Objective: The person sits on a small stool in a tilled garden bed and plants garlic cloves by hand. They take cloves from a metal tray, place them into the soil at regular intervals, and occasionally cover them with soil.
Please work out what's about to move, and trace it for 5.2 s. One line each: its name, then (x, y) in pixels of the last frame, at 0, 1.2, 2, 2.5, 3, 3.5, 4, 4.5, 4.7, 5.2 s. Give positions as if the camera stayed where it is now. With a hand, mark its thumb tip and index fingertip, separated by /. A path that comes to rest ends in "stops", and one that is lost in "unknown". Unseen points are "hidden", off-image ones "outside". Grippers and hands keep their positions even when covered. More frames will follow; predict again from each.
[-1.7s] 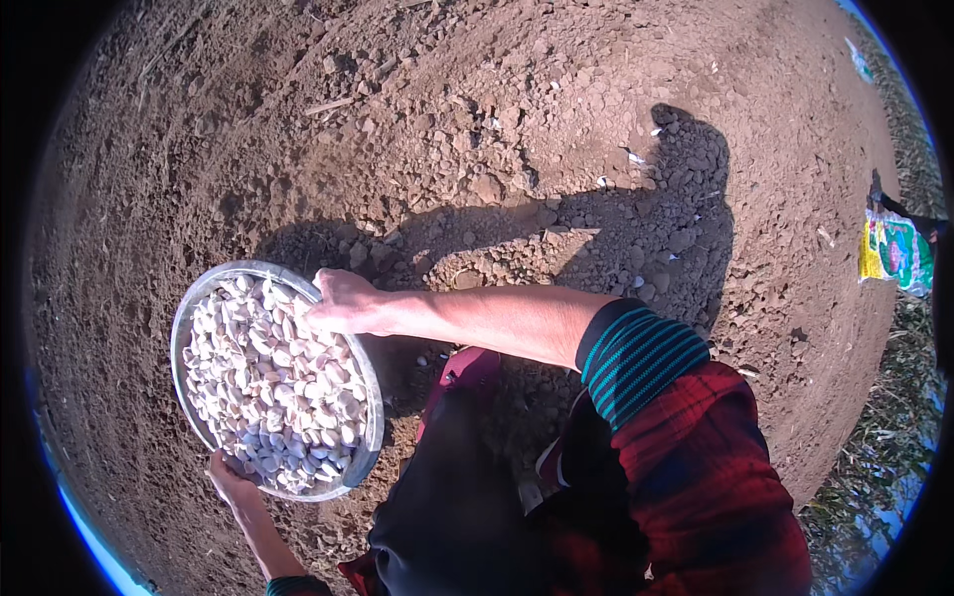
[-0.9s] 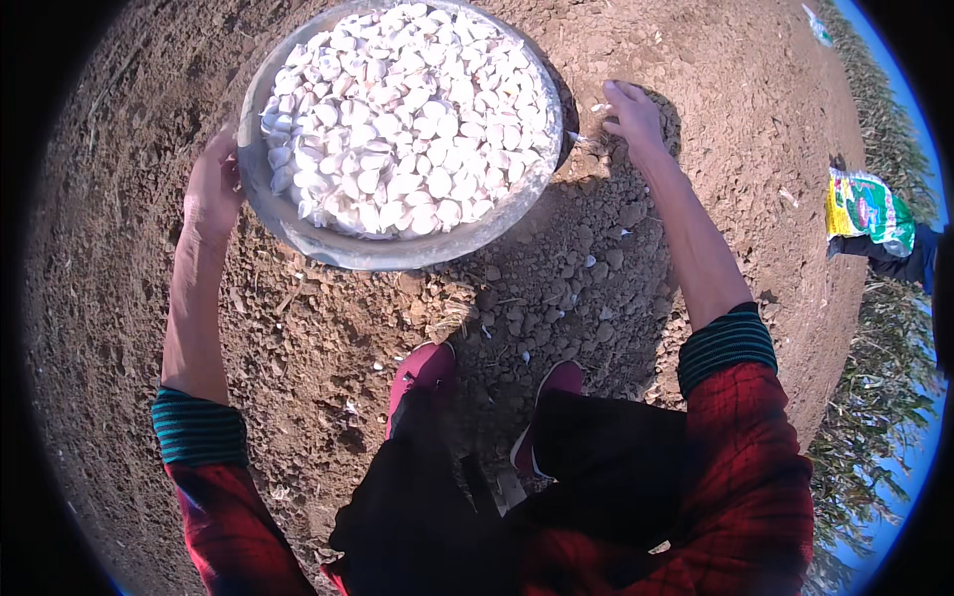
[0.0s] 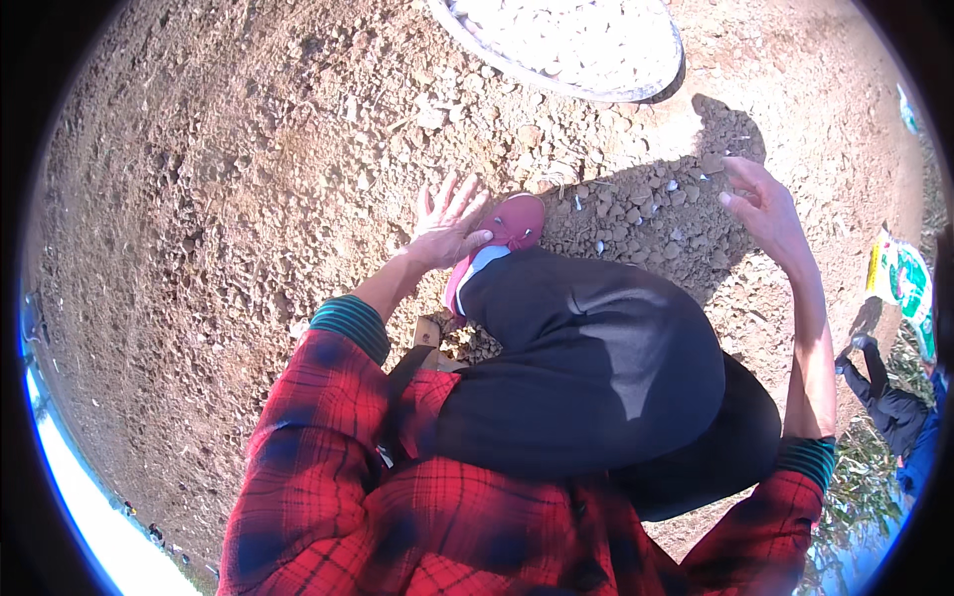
handful of garlic cloves: hidden hidden (546, 32) outside (668, 173) (652, 181) (740, 226) (667, 259) (657, 266) (645, 272)
left hand: (491, 237)/(484, 193) (408, 88)/(369, 68) (563, 41)/(557, 17) outside (685, 141)/(695, 168) (686, 158)/(677, 189) (760, 200)/(766, 234) (679, 229)/(695, 249) (668, 238)/(682, 255) (662, 251)/(662, 266)
right hand: (728, 197)/(727, 158) (748, 389)/(765, 352) (733, 261)/(741, 248) (655, 226)/(680, 206) (708, 206)/(716, 191) (699, 233)/(688, 229) (645, 311)/(648, 311) (625, 314)/(627, 309) (642, 312)/(643, 308) (640, 291)/(655, 284)

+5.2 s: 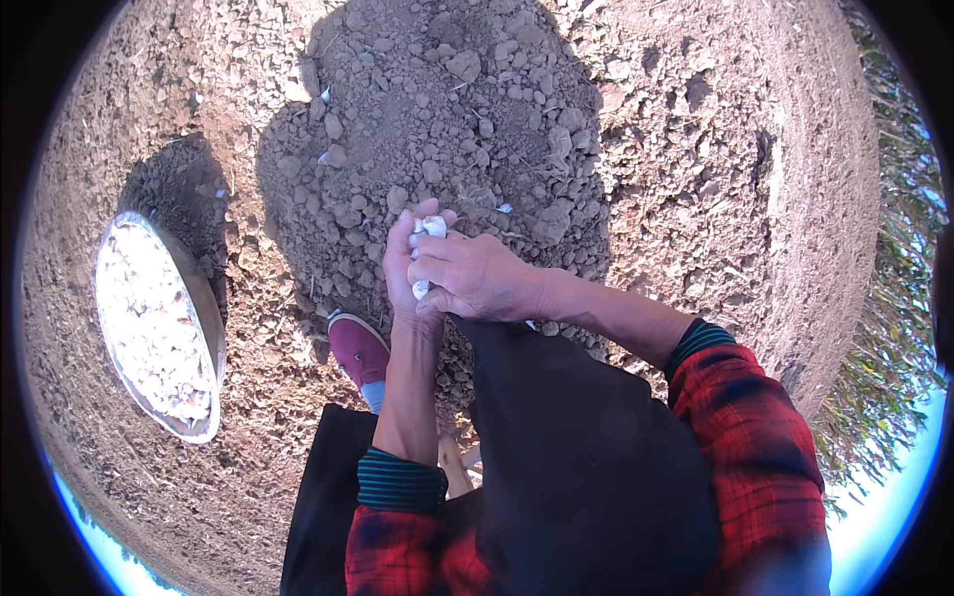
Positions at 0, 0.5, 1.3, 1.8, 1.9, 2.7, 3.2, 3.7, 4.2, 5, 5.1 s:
handful of garlic cloves: (426, 246) (428, 245) (464, 234) (454, 228) (455, 231) (446, 234) (460, 228) (453, 234) (414, 239) (421, 232) (423, 240)
white garlic clove: hidden hidden hidden (489, 240) (532, 214) (611, 167) hidden hidden hidden hidden hidden
left hand: (401, 215)/(431, 205) (397, 210)/(427, 200) (433, 197)/(467, 186) (421, 199)/(452, 184) (421, 201)/(450, 188) (413, 206)/(441, 193) (423, 198)/(456, 183) (423, 203)/(460, 189) (382, 216)/(407, 201) (388, 204)/(417, 188) (395, 207)/(420, 195)
right hand: (427, 309)/(424, 281) (635, 220)/(637, 221) (603, 201)/(606, 201) (496, 252)/(485, 233) (539, 223)/(529, 210) (612, 170)/(614, 163) (611, 174)/(608, 171) (466, 227)/(469, 212) (509, 157)/(511, 152) (448, 202)/(442, 185) (433, 230)/(423, 211)

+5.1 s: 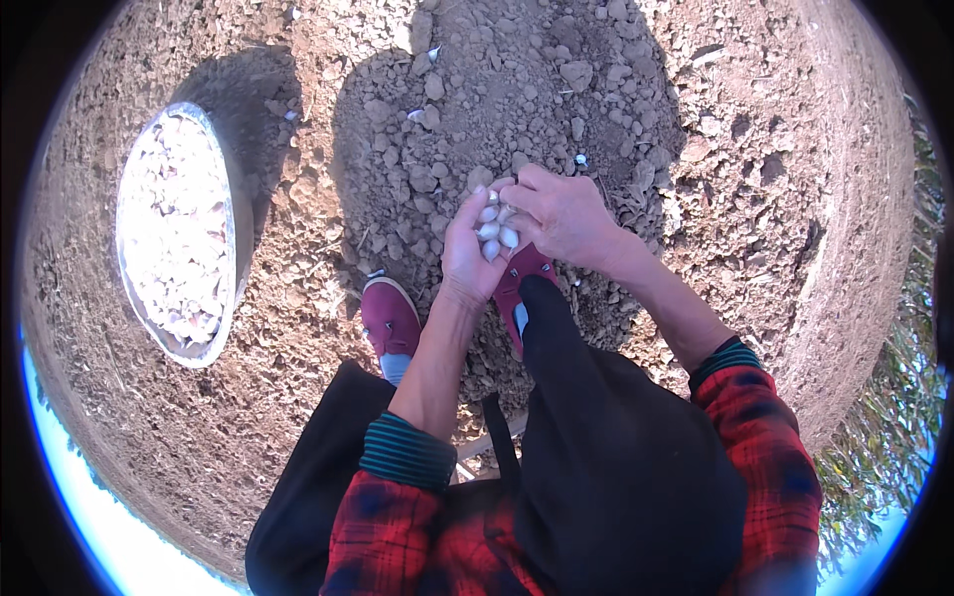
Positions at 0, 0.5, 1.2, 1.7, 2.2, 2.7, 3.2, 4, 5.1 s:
handful of garlic cloves: (495, 228) (506, 245) (506, 223) (491, 225) (474, 208) (476, 195) (474, 190) (554, 244) (535, 210)
white garlic clove: hidden (530, 196) (537, 195) (523, 189) (580, 105) (572, 98) (570, 88) stops
left hand: (476, 187)/(505, 183) (509, 198)/(525, 194) (516, 191)/(524, 184) (500, 193)/(501, 193) (489, 176)/(489, 180) (493, 164)/(491, 169) (438, 145)/(495, 143) (558, 200)/(579, 220) (512, 163)/(558, 169)
right hand: (512, 221)/(508, 200) (536, 209)/(538, 193) (560, 170)/(539, 166) (518, 197)/(515, 182) (575, 109)/(582, 104) (576, 100)/(580, 103) (573, 82)/(580, 83) (602, 231)/(608, 221) (611, 182)/(612, 175)

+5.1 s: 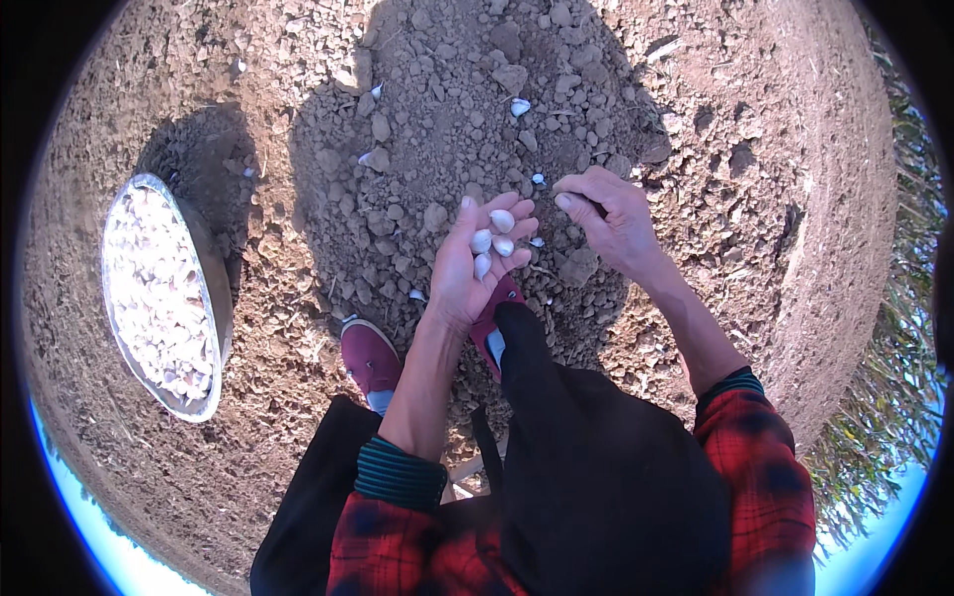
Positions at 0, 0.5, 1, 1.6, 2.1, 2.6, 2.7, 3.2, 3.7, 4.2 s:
handful of garlic cloves: (492, 241) (481, 254) (480, 231) (491, 253) (491, 250) hidden hidden hidden hidden (451, 217)
white garlic clove: hidden hidden hidden (484, 219) (503, 203) (503, 219) (504, 222) (506, 231) (512, 220) (640, 60)
left hand: (463, 199)/(512, 196) (467, 204)/(503, 209) (450, 185)/(494, 181) (444, 185)/(506, 200) (493, 216)/(512, 225) (494, 233)/(510, 244) (496, 233)/(508, 245) (498, 243)/(509, 253) (496, 225)/(504, 235) (440, 198)/(456, 192)
right hand: (566, 204)/(566, 196) (631, 133)/(637, 135) (633, 108)/(634, 98) (493, 231)/(488, 214) (514, 224)/(516, 211) (512, 238)/(516, 222) (515, 238)/(518, 223) (515, 250)/(518, 234) (516, 239)/(519, 223) (640, 63)/(637, 62)

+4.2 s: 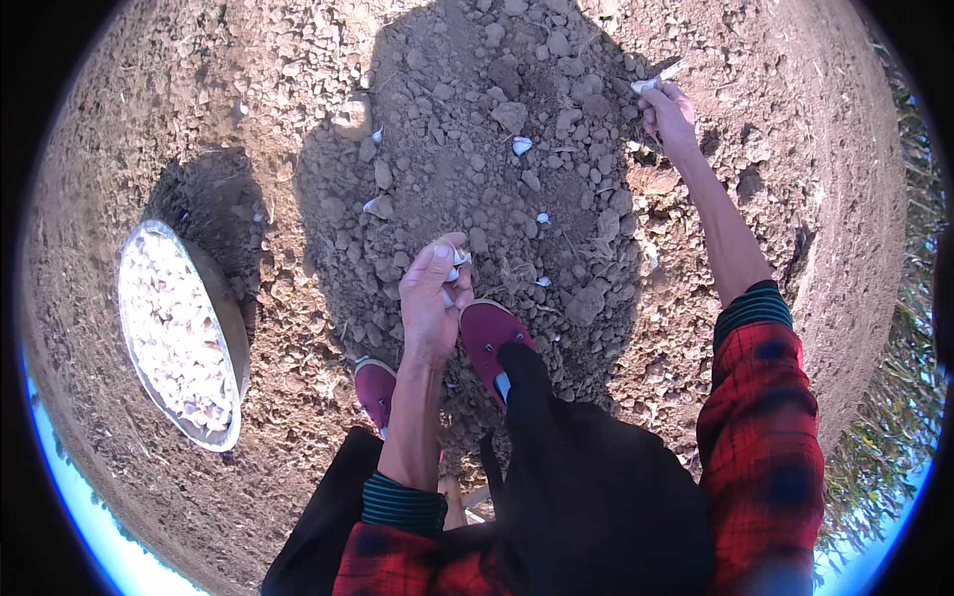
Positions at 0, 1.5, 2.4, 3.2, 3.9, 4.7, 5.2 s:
handful of garlic cloves: (455, 265) (414, 279) (441, 263) (420, 243) hidden hidden hidden
white garlic clove: (642, 86) hidden (617, 71) stops
white garlic clove: hidden (454, 263) (480, 180) (498, 121) (513, 76) stops
white garlic clove: hidden hidden hidden hidden (426, 240) (417, 221) (399, 201)
left hand: (443, 248)/(459, 239) (432, 259)/(429, 255) (433, 237)/(439, 221) (377, 218)/(416, 199) (407, 221)/(433, 212) (399, 203)/(424, 195) (353, 189)/(411, 167)
right hand: (643, 89)/(639, 87) (450, 254)/(457, 265) (481, 185)/(493, 179) (521, 77)/(523, 77) (460, 193)/(455, 182) (618, 39)/(620, 34) (425, 212)/(417, 197)

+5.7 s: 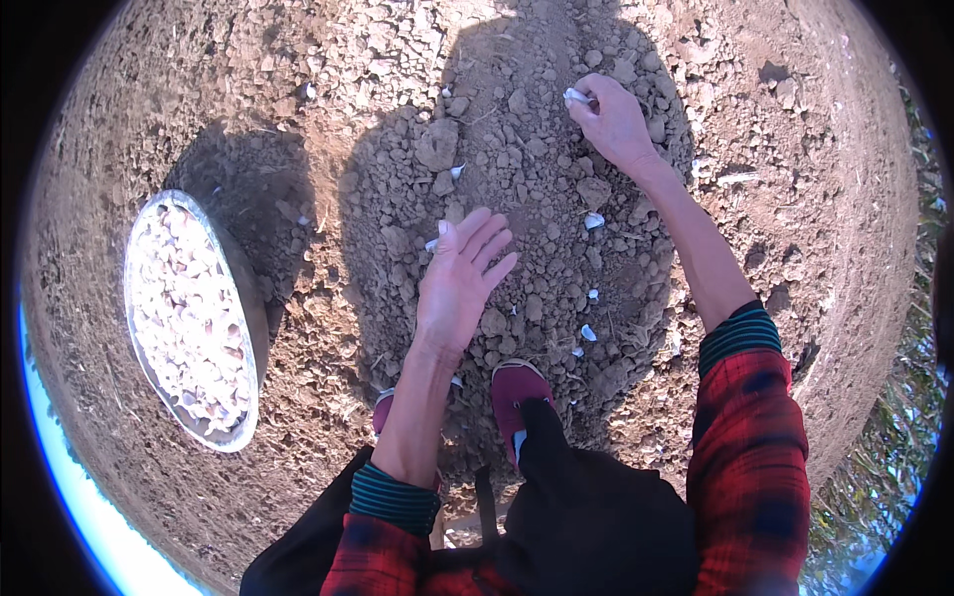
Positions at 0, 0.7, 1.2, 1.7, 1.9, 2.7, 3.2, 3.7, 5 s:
white garlic clove: (575, 97) (581, 80) (584, 69) stops
left hand: (441, 220)/(487, 214) (348, 194)/(343, 181) (416, 261)/(375, 213) (487, 400)/(455, 353) (487, 402)/(461, 356) (481, 399)/(457, 349) unknown
right hand: (575, 102)/(582, 98) (581, 62)/(580, 44) (505, 204)/(510, 150) (585, 339)/(572, 311) (668, 204)/(697, 165) (633, 397)/(624, 368) (626, 437)/(613, 417) (670, 331)/(680, 299) (616, 164)/(629, 126)

